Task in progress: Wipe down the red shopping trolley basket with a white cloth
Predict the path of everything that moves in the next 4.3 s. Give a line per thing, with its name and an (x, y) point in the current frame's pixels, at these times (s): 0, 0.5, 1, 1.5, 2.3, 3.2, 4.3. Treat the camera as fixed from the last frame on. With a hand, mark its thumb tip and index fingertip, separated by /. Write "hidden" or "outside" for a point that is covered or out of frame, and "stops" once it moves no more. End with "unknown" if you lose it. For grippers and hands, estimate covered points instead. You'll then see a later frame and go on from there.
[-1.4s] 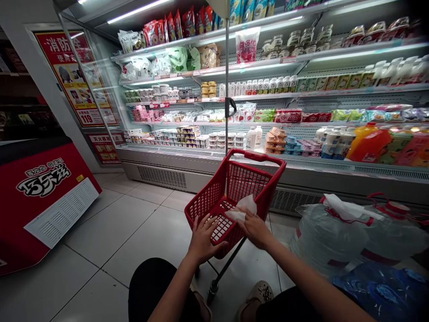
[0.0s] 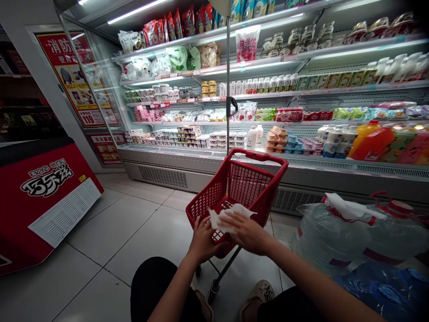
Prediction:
red shopping trolley: (235, 201) (236, 201) (236, 200) (236, 201) (248, 205) (248, 200) (247, 204)
white cloth: (229, 216) (234, 225) (232, 226) (250, 207) (262, 213) (246, 212) (272, 204)
left hand: (227, 244)/(224, 225) (227, 245)/(225, 225) (228, 245)/(225, 228) (220, 242)/(220, 226) (214, 223)/(214, 209) (226, 230)/(222, 210) (226, 232)/(223, 211)
right hand: (231, 236)/(221, 220) (227, 225)/(221, 221) (229, 236)/(222, 228) (242, 208)/(240, 212) (246, 217)/(244, 201) (234, 226)/(230, 209) (260, 210)/(259, 194)

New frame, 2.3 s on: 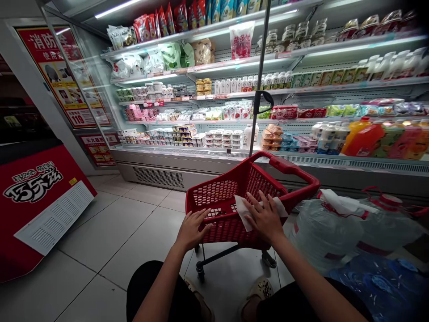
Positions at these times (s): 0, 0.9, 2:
white cloth: (259, 211) (243, 211) (268, 202)
left hand: (212, 224)/(211, 209) (223, 231)/(219, 210) (224, 232)/(220, 211)
right hand: (243, 216)/(241, 200) (232, 226)/(227, 209) (257, 208)/(256, 192)

